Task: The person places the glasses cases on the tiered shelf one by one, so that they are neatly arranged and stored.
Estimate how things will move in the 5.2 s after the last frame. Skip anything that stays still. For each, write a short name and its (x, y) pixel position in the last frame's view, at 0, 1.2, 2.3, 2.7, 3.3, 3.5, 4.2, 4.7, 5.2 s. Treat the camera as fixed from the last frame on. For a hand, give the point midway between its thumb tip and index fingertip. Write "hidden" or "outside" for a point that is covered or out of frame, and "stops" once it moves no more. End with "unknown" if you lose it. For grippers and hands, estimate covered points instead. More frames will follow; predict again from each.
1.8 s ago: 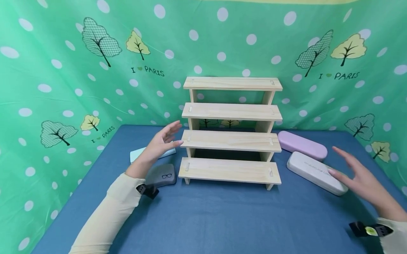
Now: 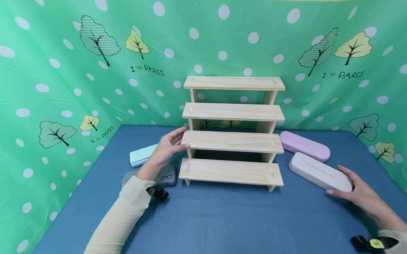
white glasses case: (321, 174) (321, 172) (332, 146) (336, 127) (310, 101) (296, 94) (258, 86) (239, 79) (237, 75)
right hand: (335, 177) (334, 177) (343, 148) (348, 127) (321, 103) (308, 96) (269, 84) (250, 78) (246, 74)

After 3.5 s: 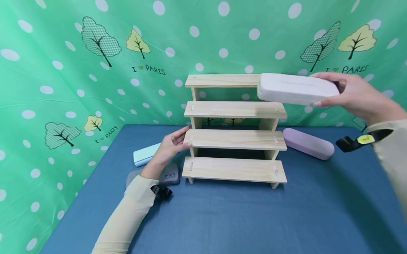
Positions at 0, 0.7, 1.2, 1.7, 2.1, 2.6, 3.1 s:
white glasses case: (298, 90) (260, 83) (241, 76) (238, 72) stops
right hand: (310, 92) (271, 81) (251, 75) (248, 71) (248, 72) (248, 69) (248, 68)

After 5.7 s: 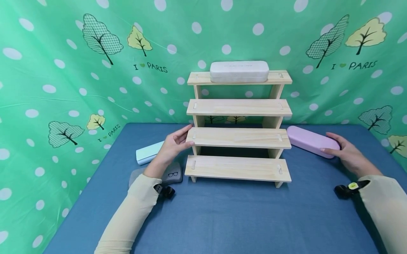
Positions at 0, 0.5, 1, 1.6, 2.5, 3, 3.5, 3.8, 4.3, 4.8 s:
lilac glasses case: (313, 142) (313, 142) (313, 142) (314, 143) (322, 136) (334, 129) (343, 122) (343, 118) (330, 112) (299, 108)
right hand: (324, 139) (324, 141) (323, 144) (321, 145) (332, 140) (348, 134) (358, 126) (358, 122) (343, 114) (312, 108)

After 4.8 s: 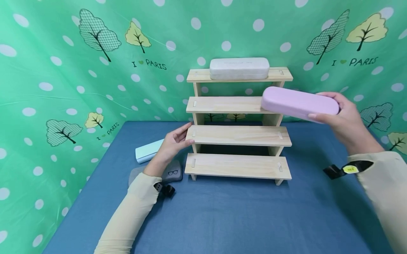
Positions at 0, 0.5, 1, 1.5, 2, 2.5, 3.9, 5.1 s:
lilac glasses case: (300, 104) (270, 99) (251, 97) (243, 96) (236, 96) stops
left hand: (190, 131) (189, 131) (190, 131) (189, 131) (189, 131) (189, 130) (190, 131) (166, 148)
right hand: (313, 105) (282, 97) (262, 94) (253, 92) (246, 92) (248, 92) (272, 96) (285, 130)

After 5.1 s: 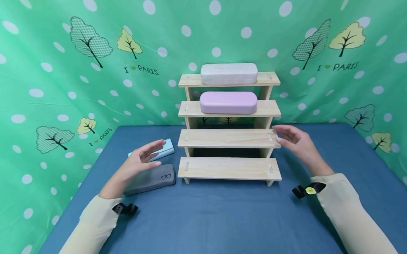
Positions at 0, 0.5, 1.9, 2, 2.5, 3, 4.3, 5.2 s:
gray glasses case with spectacles logo: (151, 179) (151, 179) (147, 180) (147, 180) (147, 180) (148, 179) (140, 168) (161, 146)
left hand: (159, 152) (140, 169) (135, 179) (135, 180) (135, 181) (136, 181) (127, 168) (146, 144)

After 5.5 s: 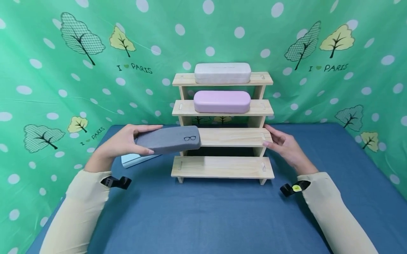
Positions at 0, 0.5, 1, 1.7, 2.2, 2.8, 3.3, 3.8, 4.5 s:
gray glasses case with spectacles logo: (167, 140) (192, 136) (212, 131) (222, 132) stops
left hand: (154, 140) (179, 134) (199, 130) (210, 129) (210, 129) (210, 129) (209, 129) (195, 130) (154, 140)

